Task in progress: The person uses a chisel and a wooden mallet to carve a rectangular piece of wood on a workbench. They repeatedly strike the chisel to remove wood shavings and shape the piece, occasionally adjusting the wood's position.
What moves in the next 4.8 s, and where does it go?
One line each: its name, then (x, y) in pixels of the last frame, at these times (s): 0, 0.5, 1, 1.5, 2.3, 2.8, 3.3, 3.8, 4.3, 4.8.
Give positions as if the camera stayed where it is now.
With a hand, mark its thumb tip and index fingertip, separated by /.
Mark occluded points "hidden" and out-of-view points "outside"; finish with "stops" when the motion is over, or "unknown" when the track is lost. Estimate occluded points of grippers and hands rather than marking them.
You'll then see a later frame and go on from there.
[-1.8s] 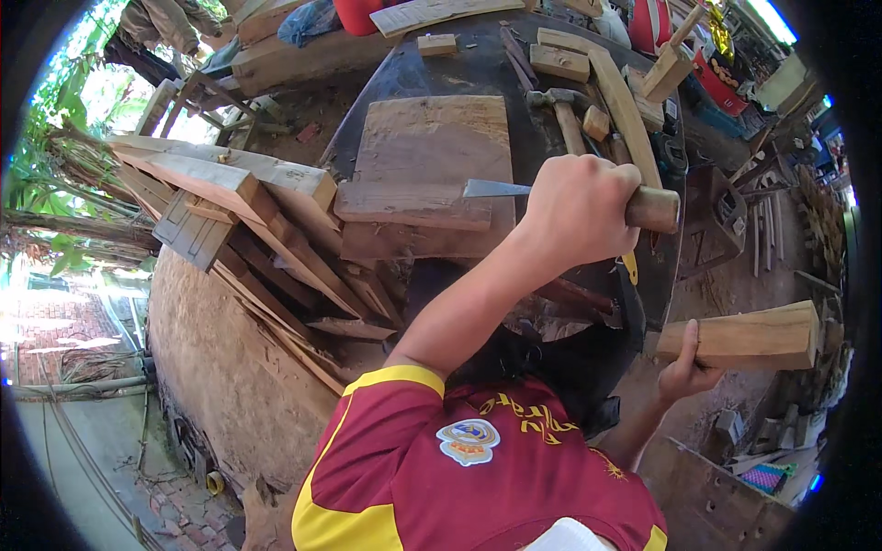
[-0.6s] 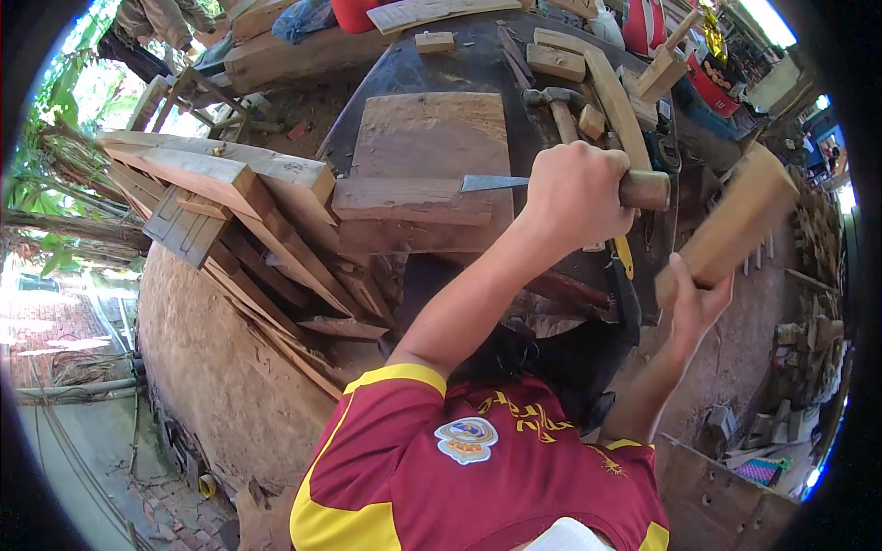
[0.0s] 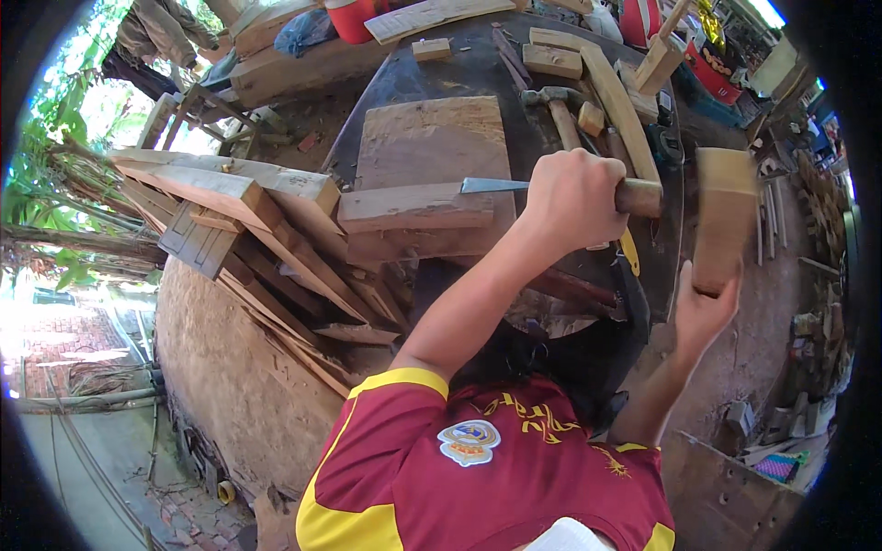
wood-handled chisel: (562, 191) (549, 194) (376, 135) (417, 118) (322, 182) (372, 151) (469, 136) (531, 173) (526, 181) (457, 138)
light wooden block mallet: (724, 220) (737, 252) (730, 219) (470, 6) (676, 139) (392, 38) (663, 108) (645, 126) (645, 147) (568, 174)
left hand: (609, 208)/(604, 189) (606, 198)/(580, 181) (406, 90)/(388, 117) (468, 87)/(449, 102) (313, 127)/(298, 154) (422, 102)/(406, 125) (525, 131)/(505, 142) (573, 174)/(562, 160) (564, 190)/(557, 173) (450, 149)/(462, 138)
right hand: (690, 258)/(727, 240) (688, 273)/(726, 262) (682, 252)/(715, 234) (601, 28)/outside (637, 187)/(672, 151) (561, 48)/outside (642, 129)/(681, 78) (652, 180)/(691, 146) (625, 207)/(663, 162) (556, 204)/(585, 155)

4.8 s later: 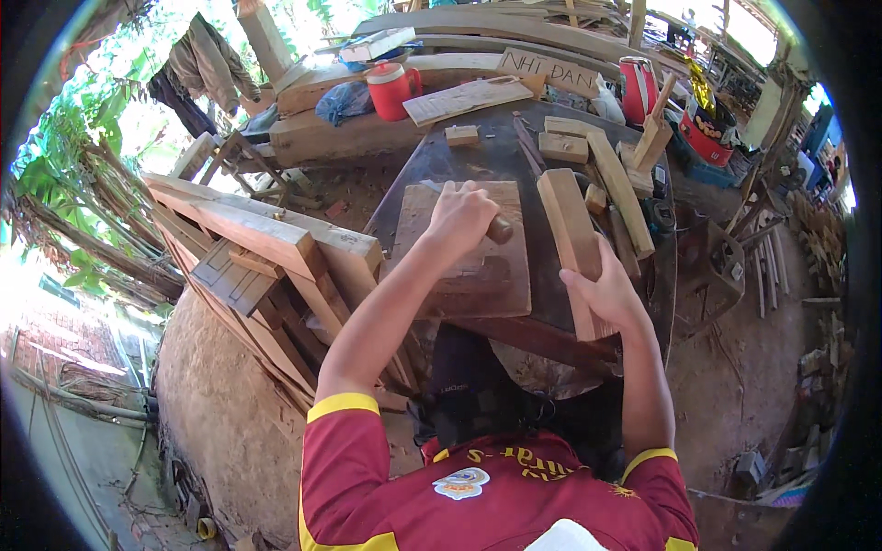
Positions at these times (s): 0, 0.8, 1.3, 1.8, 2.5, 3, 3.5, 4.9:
wood-handled chisel: (482, 218) (491, 189) (498, 162) stops
light wooden block mallet: (576, 248) (542, 193) (542, 180) (550, 208) stops
rectangular brown wood workpiece: (462, 287) (462, 287) (462, 287) (462, 287) (487, 271) (488, 271) (482, 272) (481, 262)
dark flat sanding file: (528, 143) (528, 143) (528, 143) (528, 143) (528, 143) (528, 143) (528, 143) (500, 266)
left hand: (478, 227)/(488, 218) (476, 214)/(490, 184) (395, 318)/(377, 293) (403, 303)/(374, 277) (427, 301)/(391, 302) (425, 286)/(401, 263) (436, 302)/(402, 275) (461, 305)/(419, 290)
right hand: (566, 274)/(591, 231) (539, 216)/(557, 186) (519, 199)/(520, 174) (644, 271)/(653, 262) (662, 270)/(672, 256) (607, 334)/(619, 316) (611, 274)/(621, 260) (520, 295)/(513, 261)

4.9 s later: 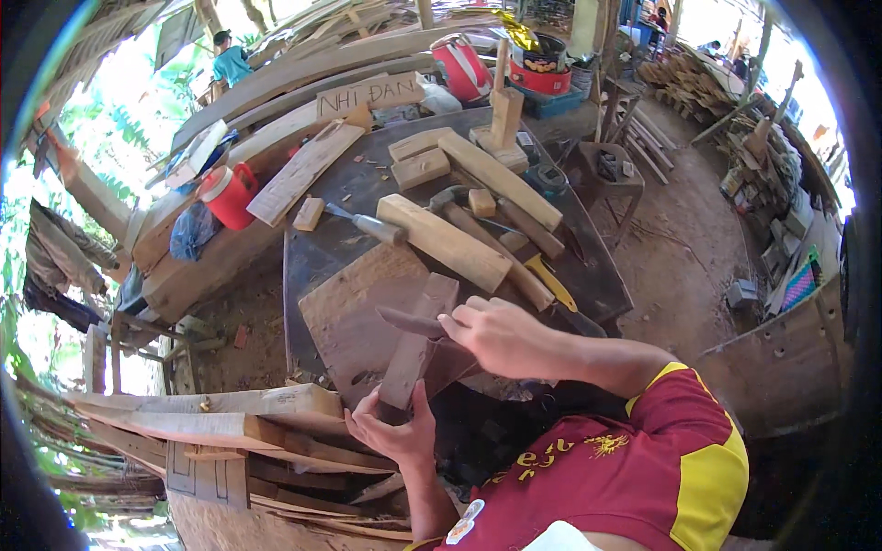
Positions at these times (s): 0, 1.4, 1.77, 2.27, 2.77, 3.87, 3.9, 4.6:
rectangular brown wood workpiece: (419, 344) (417, 343) (419, 342) (419, 345) (420, 344) (406, 353) (405, 352) (390, 356)
dark flat sanding file: (434, 328) (418, 350) (415, 348) (420, 328) (415, 353) (407, 281) (406, 281) (390, 285)
left hand: (421, 383)/(376, 395) (421, 384)/(380, 397) (421, 383)/(379, 396) (422, 383)/(380, 396) (426, 384)/(392, 400) (417, 399)/(384, 394) (417, 399)/(384, 394) (395, 396)/(361, 397)
right hand: (470, 343)/(443, 317) (443, 361)/(423, 330) (442, 375)/(420, 347) (441, 352)/(422, 332) (442, 371)/(414, 348) (423, 312)/(403, 289) (423, 316)/(404, 295) (410, 310)/(389, 279)

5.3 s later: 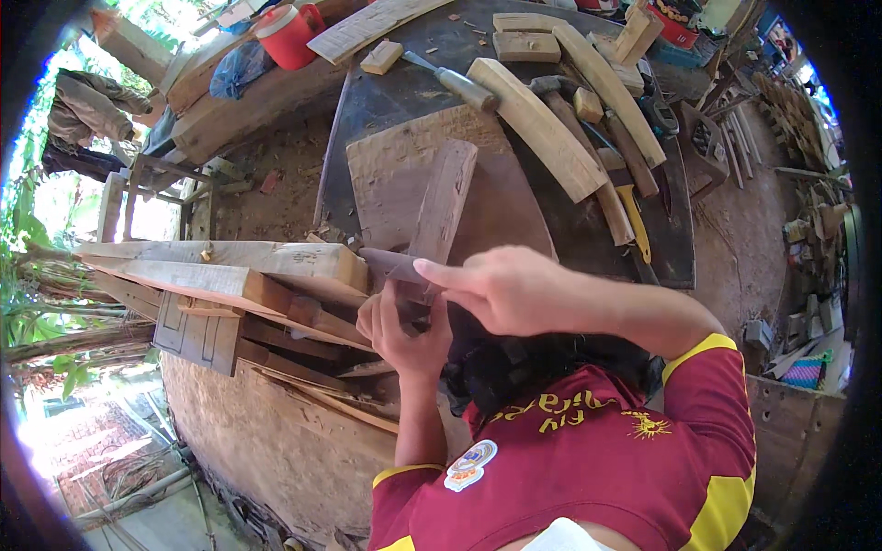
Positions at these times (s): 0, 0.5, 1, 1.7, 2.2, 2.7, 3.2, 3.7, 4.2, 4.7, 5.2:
rectangular brown wood workpiece: (440, 220) (438, 220) (435, 219) (421, 236) (421, 233) (427, 240) (416, 231) (417, 222) (425, 223) stops
dark flat sanding file: (420, 270) (421, 269) (418, 273) (412, 268) (419, 277) (439, 249) (406, 253) (415, 242) (552, 169) (549, 195) (549, 195)
left hand: (438, 288)/(395, 271) (437, 288)/(392, 271) (427, 290)/(388, 276) (430, 299)/(395, 291) (431, 301)/(398, 289) (428, 304)/(421, 299) (409, 300)/(408, 286) (418, 286)/(402, 277) (418, 277)/(383, 271) (492, 297)/(457, 284) (479, 315)/(454, 299)
right hand: (463, 275)/(430, 251) (461, 278)/(430, 257) (456, 294)/(427, 268) (453, 281)/(422, 248) (456, 291)/(430, 265) (470, 273)/(444, 238) (457, 269)/(428, 243) (454, 275)/(431, 243) (571, 222)/(584, 173) (662, 99)/(668, 91) (637, 95)/(628, 55)

